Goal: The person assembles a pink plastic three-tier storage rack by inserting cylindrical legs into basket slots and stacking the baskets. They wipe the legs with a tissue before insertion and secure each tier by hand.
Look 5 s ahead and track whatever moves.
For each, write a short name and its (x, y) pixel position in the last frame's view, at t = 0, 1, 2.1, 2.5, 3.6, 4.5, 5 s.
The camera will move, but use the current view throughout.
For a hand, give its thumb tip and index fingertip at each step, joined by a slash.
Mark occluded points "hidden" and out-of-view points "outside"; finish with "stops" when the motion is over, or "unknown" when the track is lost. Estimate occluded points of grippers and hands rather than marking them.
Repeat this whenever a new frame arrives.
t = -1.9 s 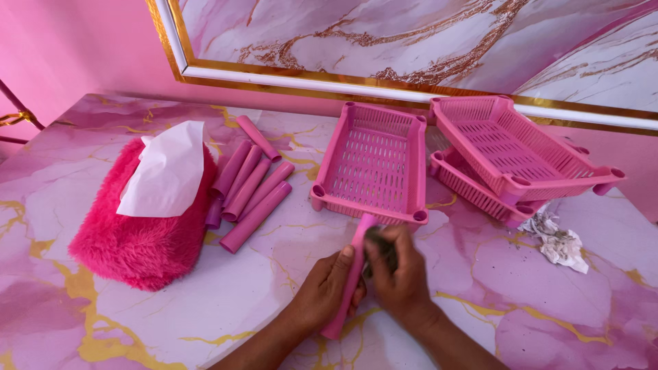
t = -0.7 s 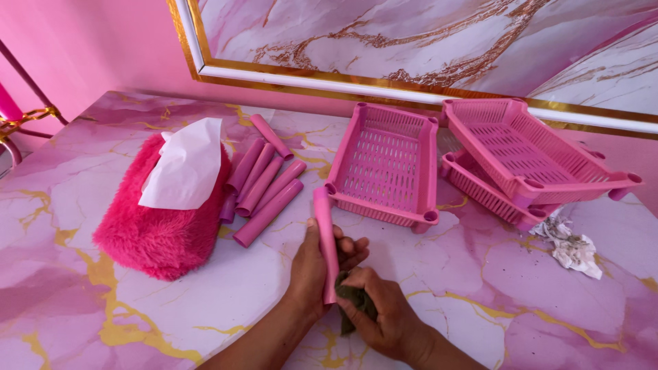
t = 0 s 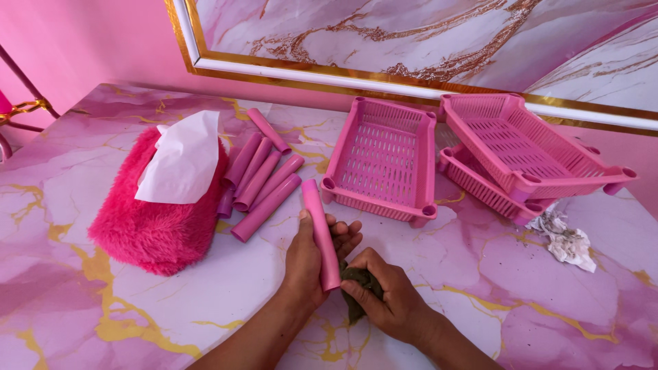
pink slotted basket tray: (382, 161) (382, 161) (382, 161) (382, 161) (390, 138) (384, 151) (389, 152)
pink cylindrical rack leg: (321, 236) (340, 229) (379, 239) (427, 225) (452, 217) (413, 215) (414, 217)
dark green cloth: (360, 290) (382, 277) (481, 287) (484, 293) stops
left hand: (301, 214)/(333, 224) (325, 208)/(343, 200) (349, 222)/(365, 217) (392, 229)/(402, 226) (371, 170)/(368, 173) (385, 197)/(371, 169) (382, 192)/(389, 161)
right hand: (345, 287)/(352, 278) (366, 279)/(374, 272) (445, 290)/(442, 240) (454, 249)/(458, 225) (437, 214)/(442, 174) (397, 226)/(408, 182) (399, 227)/(411, 198)

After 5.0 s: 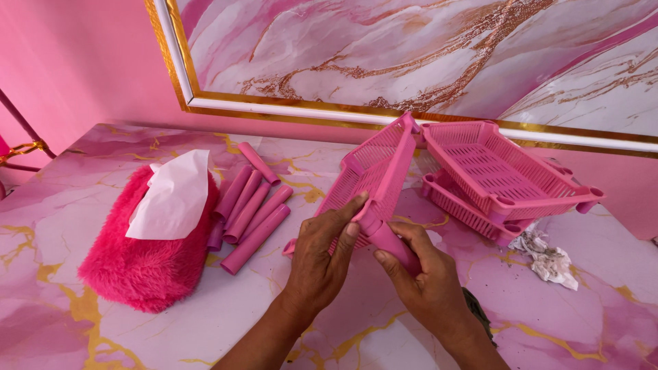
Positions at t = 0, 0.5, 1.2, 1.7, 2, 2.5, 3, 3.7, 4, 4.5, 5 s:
pink slotted basket tray: (365, 185) (365, 190) (358, 186) (362, 191) (355, 187) (359, 175) (354, 174) (349, 180) stops
pink cylindrical rack leg: (391, 245) (391, 249) (367, 261) (360, 259) (356, 247) (320, 246) (278, 225) stops
pink cylindrical rack leg: (256, 238) (256, 238) (256, 238) (256, 238) (256, 238) (256, 238) (298, 234) (402, 261) (390, 285) (375, 273) (367, 269)
dark green cloth: (476, 312) (476, 312) (476, 312) (476, 312) (476, 312) (476, 312) (476, 312) (476, 312) (476, 312) (422, 290) (368, 258)
left hand: (358, 223)/(364, 194) (364, 239)/(365, 203) (361, 242)/(341, 198) (353, 235)/(344, 203) (349, 227)/(318, 181) (316, 208)/(280, 164) (283, 197)/(262, 170) (369, 256)/(360, 218) (397, 279)/(403, 256) (368, 255)/(384, 244) (356, 255)/(376, 246)
right hand: (378, 255)/(388, 227) (378, 258)/(386, 232) (360, 271)/(359, 273) (354, 266)/(350, 275) (348, 256)/(344, 253) (340, 251)/(322, 241) (295, 265)/(284, 258) (403, 263)/(400, 248) (403, 281)/(409, 261) (419, 298)/(415, 276) (365, 266)/(370, 262)

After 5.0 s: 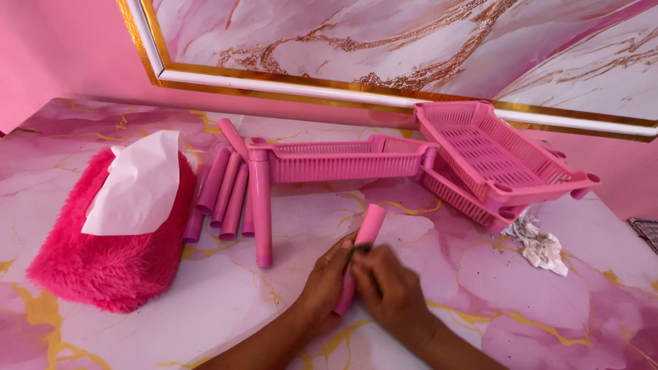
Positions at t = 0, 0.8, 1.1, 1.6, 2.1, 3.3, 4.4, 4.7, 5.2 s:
pink cylindrical rack leg: (359, 259) (364, 261) (365, 270) (359, 273) (358, 274) (247, 244) (341, 257) (346, 254) (342, 267)
dark green cloth: (366, 253) (371, 247) (398, 225) (392, 231) (377, 248) (432, 295) stops
white tissue sheet: (136, 187) (136, 187) (136, 187) (136, 187) (136, 187) (112, 175) (361, 237) (334, 249) (345, 207)
left hand: (347, 244)/(368, 233) (347, 246)/(371, 239) (359, 252)/(380, 258) (355, 247)/(376, 241) (356, 246)/(379, 248) (294, 216)/(302, 229) (344, 220)/(363, 220) (340, 232)/(357, 228) (334, 236)/(354, 223)
right hand: (359, 257)/(363, 253) (363, 258)/(368, 254) (389, 226)/(394, 224) (380, 236)/(384, 235) (371, 242)/(375, 237) (134, 138)/(108, 125) (400, 222)/(405, 212) (346, 268)/(342, 233) (351, 252)/(350, 220)

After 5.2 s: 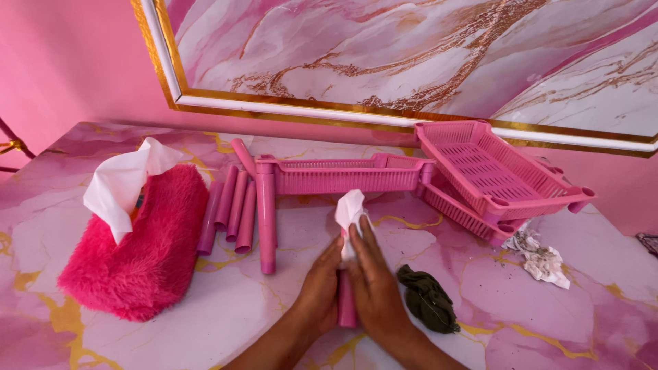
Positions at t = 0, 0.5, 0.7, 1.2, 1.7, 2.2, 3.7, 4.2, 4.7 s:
pink cylindrical rack leg: (347, 272) (349, 273) (347, 271) (353, 276) (348, 275) (355, 282) (328, 267) (318, 251) (338, 252)
white tissue sheet: (351, 218) (360, 227) (352, 244) (354, 264) (353, 236) (372, 223) (333, 278) (343, 287) (350, 283)
left hand: (340, 245)/(359, 234) (345, 241)/(360, 236) (344, 244)/(361, 244) (348, 248)/(361, 235) (343, 246)/(359, 238) (353, 249)/(369, 251) (316, 226)/(340, 239) (297, 221)/(322, 217) (332, 227)/(349, 220)
right hand: (356, 260)/(355, 230) (365, 253)/(360, 239) (358, 262)/(355, 251) (367, 281)/(365, 264) (359, 259)/(355, 250) (372, 241)/(370, 229) (328, 297)/(333, 288) (332, 284)/(322, 290) (351, 271)/(339, 293)

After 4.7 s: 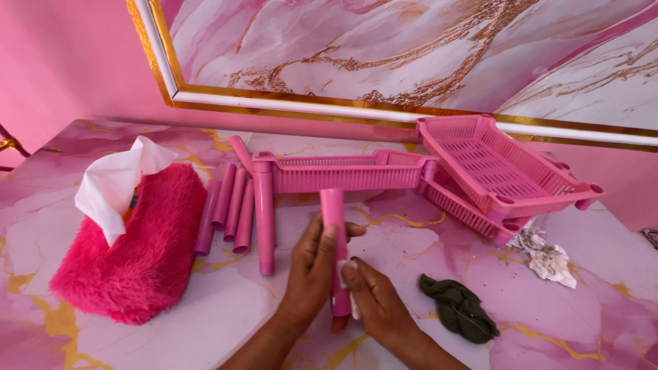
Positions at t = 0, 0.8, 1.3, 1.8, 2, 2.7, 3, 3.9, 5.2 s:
pink slotted basket tray: (344, 173) (344, 173) (339, 172) (344, 170) (342, 170) (348, 180) (345, 184) (359, 178) (416, 128)
pink cylindrical rack leg: (265, 223) (265, 223) (263, 221) (266, 215) (266, 213) (264, 220) (261, 227) (270, 229) (306, 145)
pink cylindrical rack leg: (336, 252) (408, 220) (455, 213) (446, 201) (445, 198) (446, 208) (442, 209) (455, 212) (455, 221)
white tissue sheet: (350, 283) (394, 286) stops
left hand: (331, 227)/(347, 219) (393, 210)/(383, 181) (403, 170)/(408, 159) (420, 166)/(426, 138) (421, 166)/(429, 134) (428, 176)/(439, 142) (459, 196)/(446, 143) (462, 196)/(473, 141) (427, 238)/(406, 169)
right hand: (350, 271)/(338, 292) (411, 223)/(400, 221) (451, 220)/(452, 222) (442, 208)/(435, 217) (441, 207)/(435, 214) (443, 207)/(432, 215) (421, 217)/(423, 209) (434, 214)/(435, 211) (447, 224)/(448, 217)

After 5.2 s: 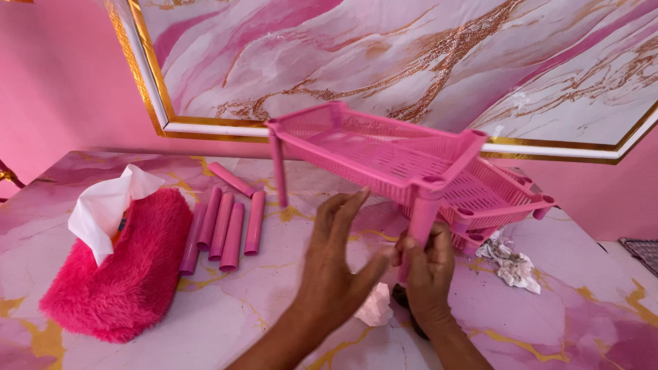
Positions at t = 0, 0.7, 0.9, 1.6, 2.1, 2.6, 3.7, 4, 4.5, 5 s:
pink slotted basket tray: (375, 154) (311, 152) (329, 168) (346, 187) (346, 183) (334, 187) stops
pink cylindrical rack leg: (280, 172) (263, 248) (248, 263) (264, 254) stops
pink cylindrical rack leg: (416, 236) (362, 196) (400, 226) (402, 238) (396, 242) (382, 246) stops
pink cylindrical rack leg: (255, 223) hidden hidden (248, 215) (252, 219) (241, 244) (344, 263) (341, 260) (344, 280) (342, 277)
white tissue sheet: (375, 305) (375, 305) (375, 305) (375, 305) (375, 305) (360, 308) (333, 264) (318, 282) (360, 251) (353, 257)
left hand: (386, 251)/(361, 190) (238, 196)/(240, 188) (235, 208)/(252, 215) (253, 234)/(254, 229) (249, 244)/(241, 244) (235, 261)/(229, 260) (334, 306)/(340, 277) (333, 308)/(337, 278) (342, 297)/(346, 277) (333, 275)/(357, 291)
right hand: (413, 240)/(413, 234) (421, 223)/(431, 201) (402, 231)/(413, 209) (414, 250)/(418, 227) (411, 254)/(412, 228) (358, 309)/(348, 295) (346, 260)/(340, 249) (336, 278)/(330, 263) (365, 249)/(368, 232) (368, 258)/(358, 256)

